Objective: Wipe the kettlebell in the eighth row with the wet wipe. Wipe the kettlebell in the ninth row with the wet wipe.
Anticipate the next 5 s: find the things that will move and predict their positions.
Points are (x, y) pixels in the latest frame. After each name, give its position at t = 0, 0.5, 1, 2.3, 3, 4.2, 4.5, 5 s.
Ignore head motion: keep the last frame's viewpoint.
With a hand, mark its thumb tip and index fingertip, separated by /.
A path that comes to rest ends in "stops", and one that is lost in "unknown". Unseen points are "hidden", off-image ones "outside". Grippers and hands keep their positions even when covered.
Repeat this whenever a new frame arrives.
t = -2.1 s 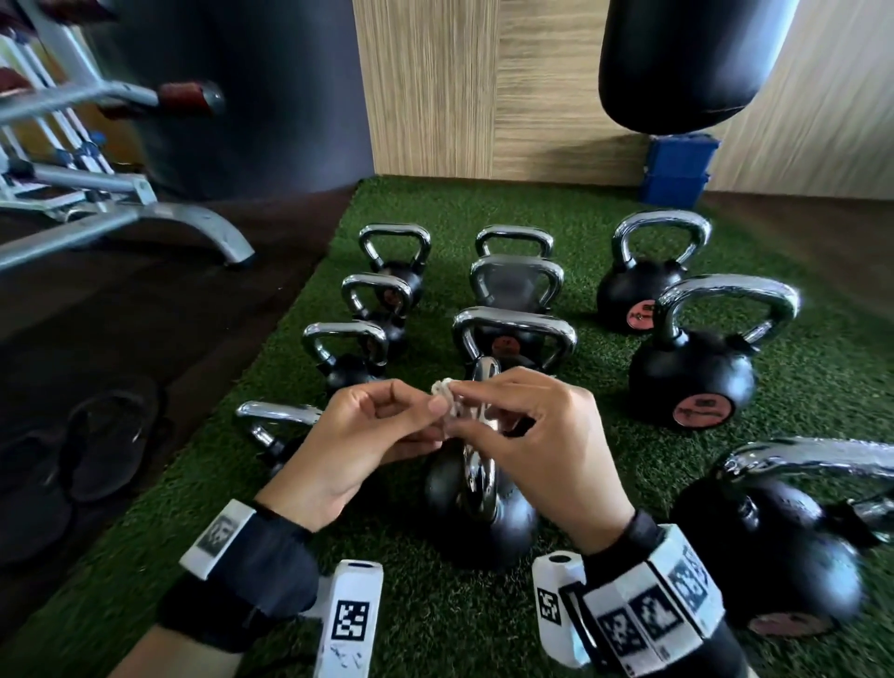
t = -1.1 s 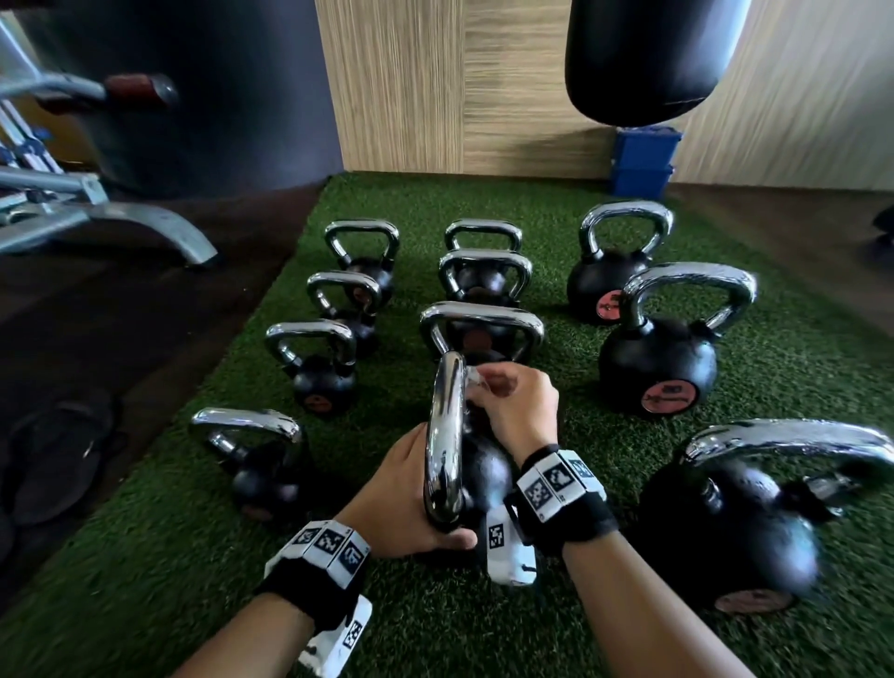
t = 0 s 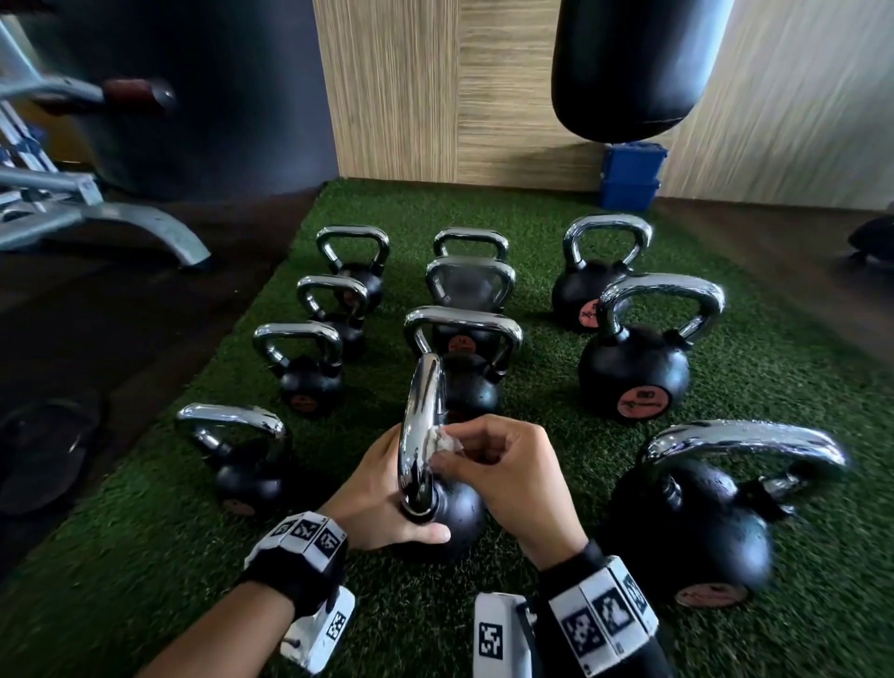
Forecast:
white wet wipe: (447, 442) (443, 497) hidden hidden hidden (511, 423) (568, 417) (876, 426)
left hand: (454, 528)/(452, 436) (452, 534)/(429, 432) (452, 534)/(419, 440) (453, 534)/(424, 422) (388, 510)/(427, 433) (376, 411)/(376, 382) (458, 429)/(501, 345) (707, 554)/(654, 481)
right hand: (434, 465)/(443, 437) (438, 507)/(438, 487) (437, 476)/(421, 479) (432, 399)/(444, 391) (436, 410)/(441, 415) (480, 445)/(489, 400) (551, 417)/(557, 405) (855, 431)/(865, 395)

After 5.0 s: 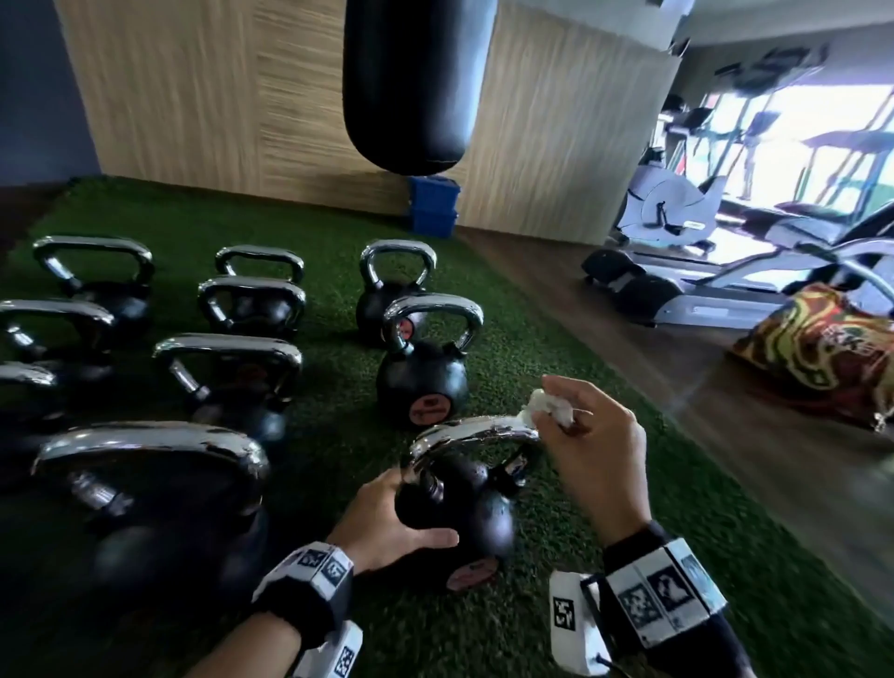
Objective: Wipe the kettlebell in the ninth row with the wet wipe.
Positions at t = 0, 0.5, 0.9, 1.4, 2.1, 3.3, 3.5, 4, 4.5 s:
white wet wipe: (548, 408) (502, 418) (515, 423) (548, 447) (546, 490) hidden hidden (426, 422) (402, 480)
left hand: (457, 539)/(426, 482) (457, 498)/(457, 457) (458, 498)/(459, 459) (458, 497)/(455, 463) (421, 524)/(399, 533) (504, 410)/(497, 424) (463, 408)/(451, 423) (424, 424)/(420, 414) (392, 464)/(396, 460)
right hand: (538, 414)/(540, 385) (505, 412)/(495, 389) (522, 412)/(507, 410) (561, 437)/(551, 426) (553, 493)/(551, 484) (493, 483)/(507, 468) stops

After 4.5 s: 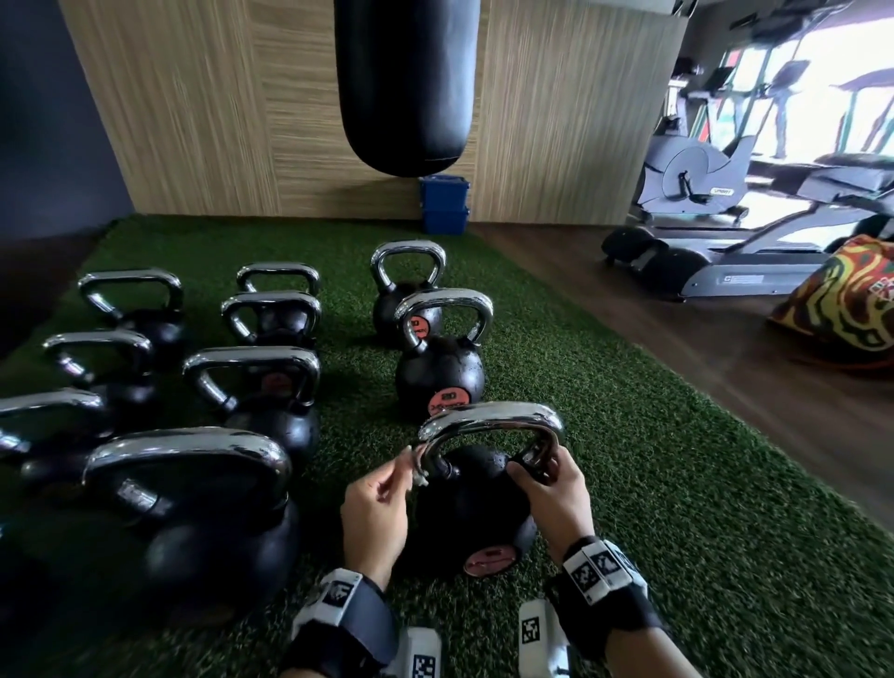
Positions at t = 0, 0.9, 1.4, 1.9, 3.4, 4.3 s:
white wet wipe: (418, 470) hidden hidden (480, 390) (456, 477) (534, 417)
left hand: (405, 455)/(411, 451) (470, 412)/(452, 438) (478, 397)/(483, 403) (475, 391)/(480, 380) (456, 480)/(455, 454) (479, 551)/(449, 429)
right hand: (508, 468)/(526, 455) (517, 526)/(499, 514) (489, 469)/(501, 441) (491, 470)/(502, 442) (510, 455)/(509, 438) (533, 424)/(547, 395)

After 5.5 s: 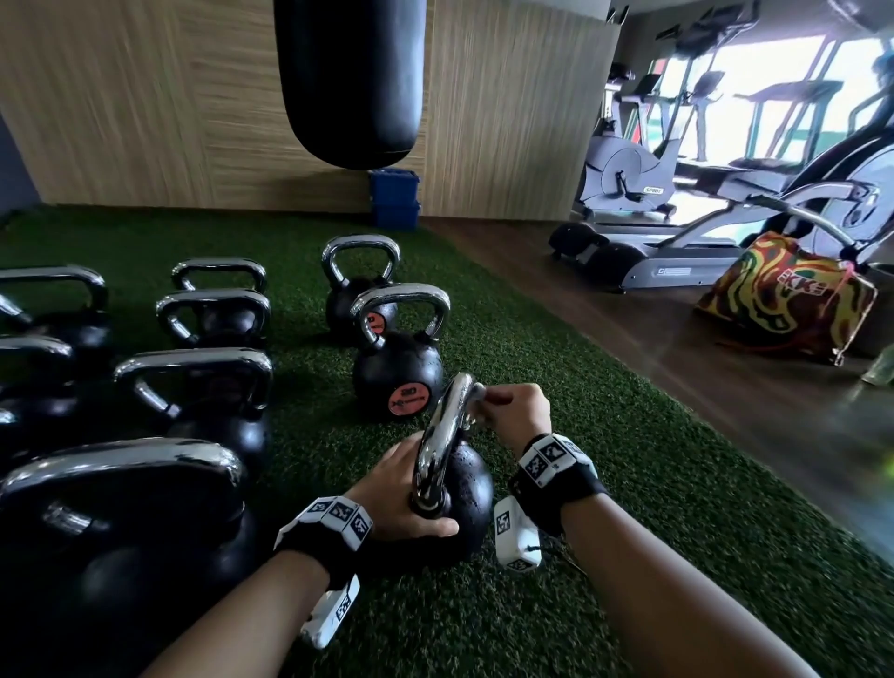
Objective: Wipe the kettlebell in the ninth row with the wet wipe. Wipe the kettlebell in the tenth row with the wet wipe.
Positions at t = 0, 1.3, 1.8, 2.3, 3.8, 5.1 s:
white wet wipe: (476, 396) (448, 469) (450, 482) hidden (475, 393) hidden
left hand: (457, 524)/(447, 433) (456, 527)/(448, 458) (458, 529)/(444, 455) (458, 527)/(437, 438) (457, 526)/(434, 436) (407, 446)/(460, 384)
right hand: (471, 400)/(472, 397) (437, 492)/(446, 475) (445, 487)/(432, 478) (448, 485)/(427, 483) (471, 405)/(480, 396) (509, 418)/(504, 408)

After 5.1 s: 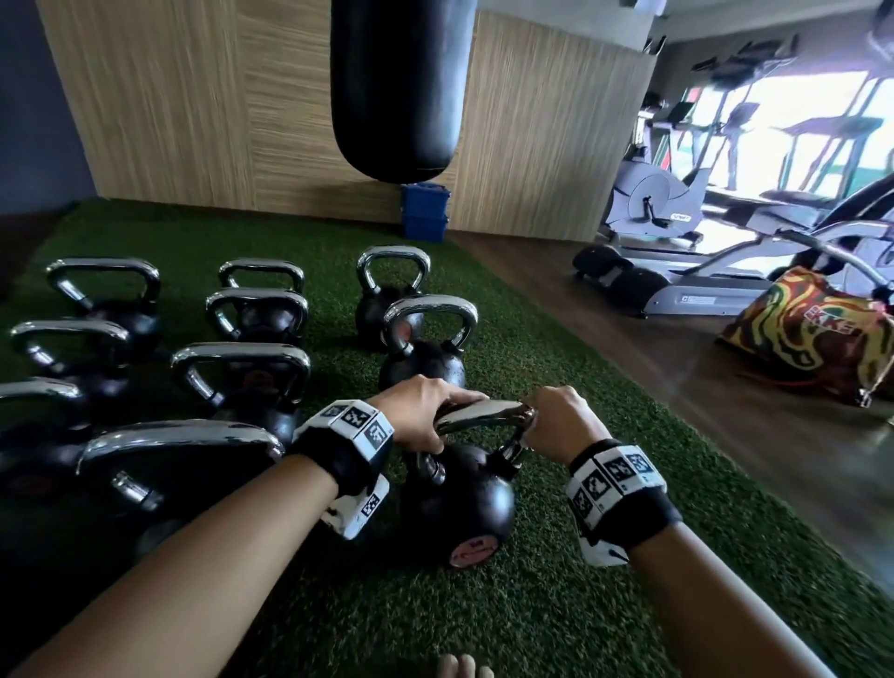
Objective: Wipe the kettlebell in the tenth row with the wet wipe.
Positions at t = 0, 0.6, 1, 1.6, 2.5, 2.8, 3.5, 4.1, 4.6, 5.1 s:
white wet wipe: hidden (523, 326) (488, 300) (449, 290) (476, 313) (471, 338) (453, 312) (437, 283) (423, 287) (388, 326)
black kettlebell with chrome handle: (464, 486) (472, 518) (472, 518) hidden hidden hidden hidden hidden hidden hidden
black kettlebell with chrome handle: (425, 359) (425, 359) (430, 363) (428, 362) (432, 351) (432, 349) (442, 307) (437, 344) (435, 350) (430, 348)
left hand: (435, 448)/(488, 394) (420, 371)/(402, 356) (432, 349)/(409, 360) (428, 351)/(417, 341) (429, 339)/(427, 333) (431, 335)/(425, 336) (444, 288)/(451, 308) (436, 283)/(435, 275) (429, 297)/(427, 288) (379, 318)/(381, 312)
right hand: (532, 430)/(527, 420) (526, 337)/(518, 326) (486, 307)/(484, 291) (453, 291)/(444, 286) (480, 316)/(479, 304) (471, 343)/(470, 327) (456, 313)/(464, 305) (455, 336)/(462, 321) (445, 344)/(447, 342) (445, 343)/(447, 341)

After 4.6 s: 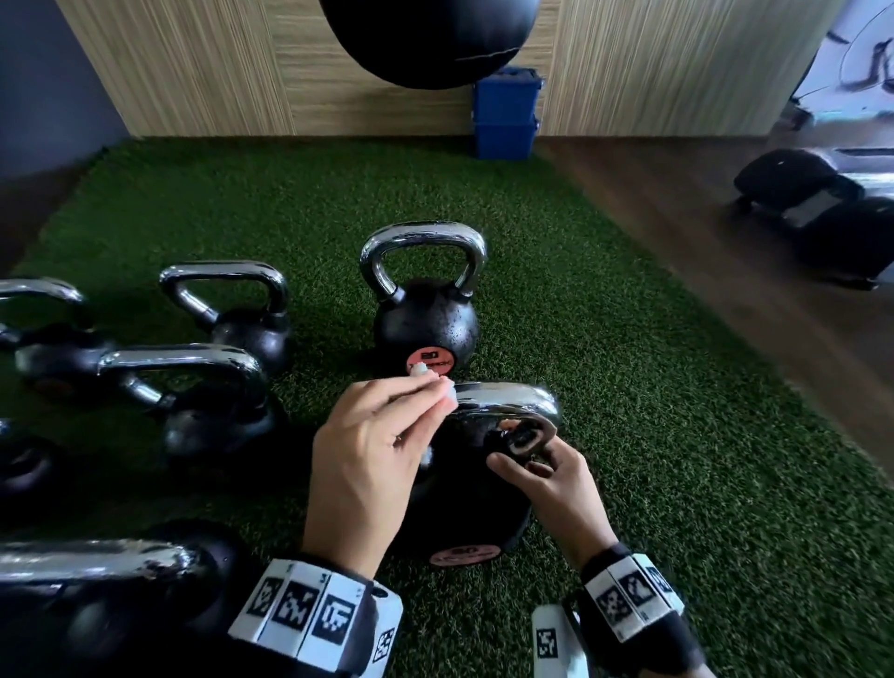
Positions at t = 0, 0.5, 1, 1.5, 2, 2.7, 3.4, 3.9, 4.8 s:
white wet wipe: (436, 380) (367, 451) (391, 470) (421, 411) (448, 357) (442, 384) (425, 517) (417, 471) (522, 382)
black kettlebell with chrome handle: (469, 475) (458, 477) (459, 479) (461, 470) (454, 465) (453, 467) (452, 465) (461, 468) (461, 468)
left hand: (446, 405)/(443, 382) (352, 432)/(354, 421) (401, 464)/(387, 450) (448, 388)/(442, 385) (448, 356)/(445, 342) (444, 378)/(444, 362) (432, 509)/(429, 482) (420, 465)/(424, 435) (462, 570)/(438, 417)
right hand: (491, 461)/(500, 436) (491, 459)/(499, 436) (491, 471)/(504, 441) (501, 501)/(485, 495) (464, 428)/(471, 409) (461, 423)/(469, 411) (461, 423)/(469, 411) (494, 409)/(503, 371) (515, 388)/(524, 364)

